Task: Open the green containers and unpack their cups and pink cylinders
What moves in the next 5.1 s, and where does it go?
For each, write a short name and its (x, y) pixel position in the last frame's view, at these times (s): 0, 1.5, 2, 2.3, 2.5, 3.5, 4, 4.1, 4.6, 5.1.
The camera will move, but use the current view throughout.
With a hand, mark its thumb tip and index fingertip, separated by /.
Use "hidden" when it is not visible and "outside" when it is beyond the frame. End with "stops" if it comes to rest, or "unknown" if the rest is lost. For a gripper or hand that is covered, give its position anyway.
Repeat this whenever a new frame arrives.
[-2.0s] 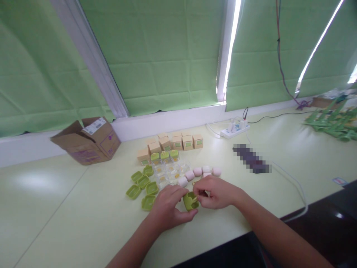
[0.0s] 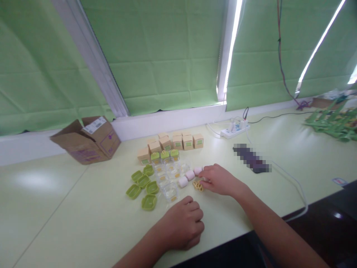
green square lid: (175, 153) (175, 153) (175, 153) (175, 153) (175, 153) (175, 153) (173, 154) (174, 154) (179, 151) (187, 180)
clear plastic cup: (175, 159) (175, 159) (175, 159) (175, 159) (175, 159) (175, 159) (173, 160) (174, 160) (179, 159) (183, 187)
small yellow loop: hidden hidden hidden hidden hidden hidden hidden hidden (180, 149) (188, 176)
left hand: (202, 234)/(195, 233) (207, 235)/(198, 234) (198, 223)/(189, 224) (205, 232)/(195, 232) (206, 236)/(196, 234) (203, 233)/(194, 231) (200, 229)/(192, 229) (199, 228)/(191, 227) (198, 225)/(191, 225) (179, 198)/(179, 186)
right hand: (201, 182)/(201, 179) (201, 180)/(203, 181) (201, 180)/(205, 182) (201, 179)/(206, 183) (200, 181)/(203, 185) (177, 157)/(175, 150) (174, 160)/(172, 154) (175, 160)/(173, 154) (179, 159)/(175, 147) (190, 193)/(182, 170)

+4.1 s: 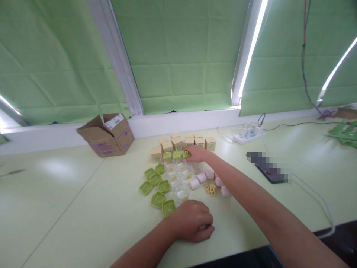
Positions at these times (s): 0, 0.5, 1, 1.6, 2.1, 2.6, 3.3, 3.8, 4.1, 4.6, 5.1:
green square lid: (186, 154) (193, 151) (204, 181) (203, 189) (202, 191) (200, 191) (201, 192) (201, 191) (205, 188) (215, 175) (238, 191)
clear plastic cup: (186, 160) (193, 159) (200, 186) (197, 191) (195, 192) (194, 192) (194, 193) (194, 192) (196, 191) (203, 193) (209, 205)
pink cylinder: hidden hidden hidden hidden hidden hidden hidden hidden hidden (212, 181) (239, 200)
small yellow loop: hidden (194, 149) (204, 177) (204, 186) (205, 189) hidden hidden hidden hidden hidden hidden
left hand: (212, 230)/(204, 229) (212, 228)/(205, 226) (195, 198)/(196, 185) (200, 199)/(199, 180) (200, 200)/(202, 182) (199, 201)/(201, 184) (199, 201)/(201, 185) (200, 201)/(200, 186) (199, 200)/(199, 185) (199, 202)/(202, 186) (205, 219)/(208, 199)
right hand: (187, 160)/(185, 154) (193, 159)/(190, 147) (206, 193)/(198, 170) (203, 206)/(204, 188) (204, 204)/(205, 190) (204, 193)/(206, 193) (204, 191)/(205, 192) (206, 189)/(205, 189) (209, 183)/(207, 185) (217, 167)/(216, 171) (233, 184)/(236, 189)

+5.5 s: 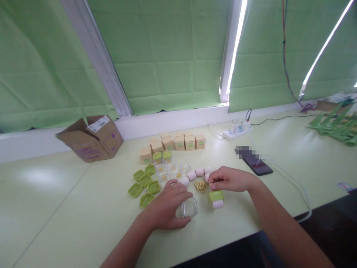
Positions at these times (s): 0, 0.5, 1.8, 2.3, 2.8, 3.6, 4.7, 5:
green square lid: (216, 196) (205, 201) (202, 200) (201, 199) (200, 197) (196, 192) (190, 186) (186, 188)
clear plastic cup: (189, 208) (185, 207) (184, 200) stops
pink cylinder: (218, 203) (206, 208) (204, 207) (203, 207) (203, 205) (203, 198) (193, 191) (193, 191)
small yellow loop: (214, 189) (201, 192) (200, 193) hidden hidden hidden hidden hidden
left hand: (189, 219)/(194, 201) (186, 218)/(191, 200) (219, 266)/(206, 258) (210, 249)/(200, 243) (205, 239)/(196, 235) (190, 204)/(196, 187) (187, 194)/(190, 182) (189, 193)/(190, 181)
right hand: (212, 189)/(216, 193) (203, 194)/(205, 197) (201, 190)/(203, 192) (204, 209)/(205, 200) (202, 203)/(205, 199) (203, 192)/(200, 194) (197, 209)/(189, 179) (194, 204)/(188, 185)

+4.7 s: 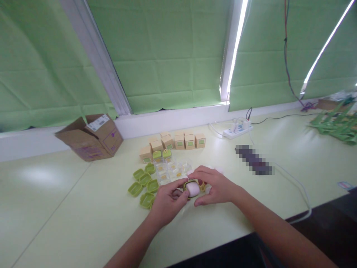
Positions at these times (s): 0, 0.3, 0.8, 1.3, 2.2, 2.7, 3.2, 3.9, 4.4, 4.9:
green square lid: (190, 185) (186, 187) (186, 190) (186, 192) (188, 188) (189, 187) (187, 186) (194, 195) (195, 195) (196, 198)
pink cylinder: (193, 190) (193, 190) (193, 193) (191, 196) (195, 186) (200, 178) (213, 177) (220, 184) (220, 184) (222, 187)
left hand: (187, 192)/(190, 181) (189, 192)/(190, 180) (188, 197)/(192, 187) (186, 199)/(194, 192) (189, 197)/(190, 181) (186, 196)/(186, 180) (184, 196)/(183, 181) (190, 205)/(191, 189) (190, 206)/(192, 189) (193, 209)/(194, 191)
right hand: (197, 208)/(188, 178) (193, 203)/(187, 184) (193, 200)/(190, 190) (192, 201)/(192, 196) (195, 195)/(192, 182) (200, 185)/(198, 175) (213, 183)/(209, 175) (220, 192)/(220, 183) (219, 189)/(217, 181) (217, 181)/(217, 177)

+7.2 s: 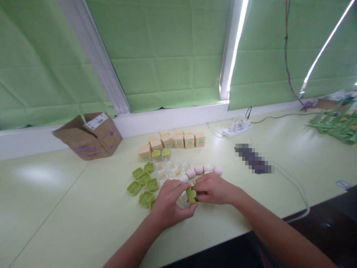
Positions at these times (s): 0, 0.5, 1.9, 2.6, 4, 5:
green square lid: (191, 195) (191, 194) (191, 193) (189, 192) (146, 173) (150, 174)
small yellow loop: hidden hidden hidden (195, 191) (200, 177) (201, 176)
left hand: (192, 204)/(191, 188) (191, 202)/(191, 187) (191, 201)/(191, 186) (189, 200)/(191, 184) (149, 177)/(145, 172) (151, 174)/(146, 169)
right hand: (196, 195)/(203, 199) (195, 195)/(203, 198) (194, 194)/(202, 197) (198, 192)/(198, 194) (204, 179)/(204, 180) (199, 177)/(204, 180)

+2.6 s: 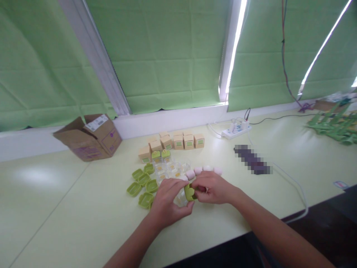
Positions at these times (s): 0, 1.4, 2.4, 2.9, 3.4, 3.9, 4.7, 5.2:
green square lid: (189, 192) (147, 174) (150, 175) stops
small yellow loop: (195, 191) (200, 178) (201, 177) (198, 180) (198, 181) hidden hidden hidden
left hand: (189, 200)/(190, 185) (149, 178)/(145, 173) (152, 175)/(146, 170) (173, 183)/(170, 185) (177, 186)/(174, 188) stops
right hand: (198, 192)/(198, 195) (204, 180)/(203, 181) (199, 178)/(204, 180) (197, 181)/(199, 183) (195, 184)/(198, 186) (182, 171)/(183, 168) (163, 159)/(166, 153) (165, 160)/(166, 157)

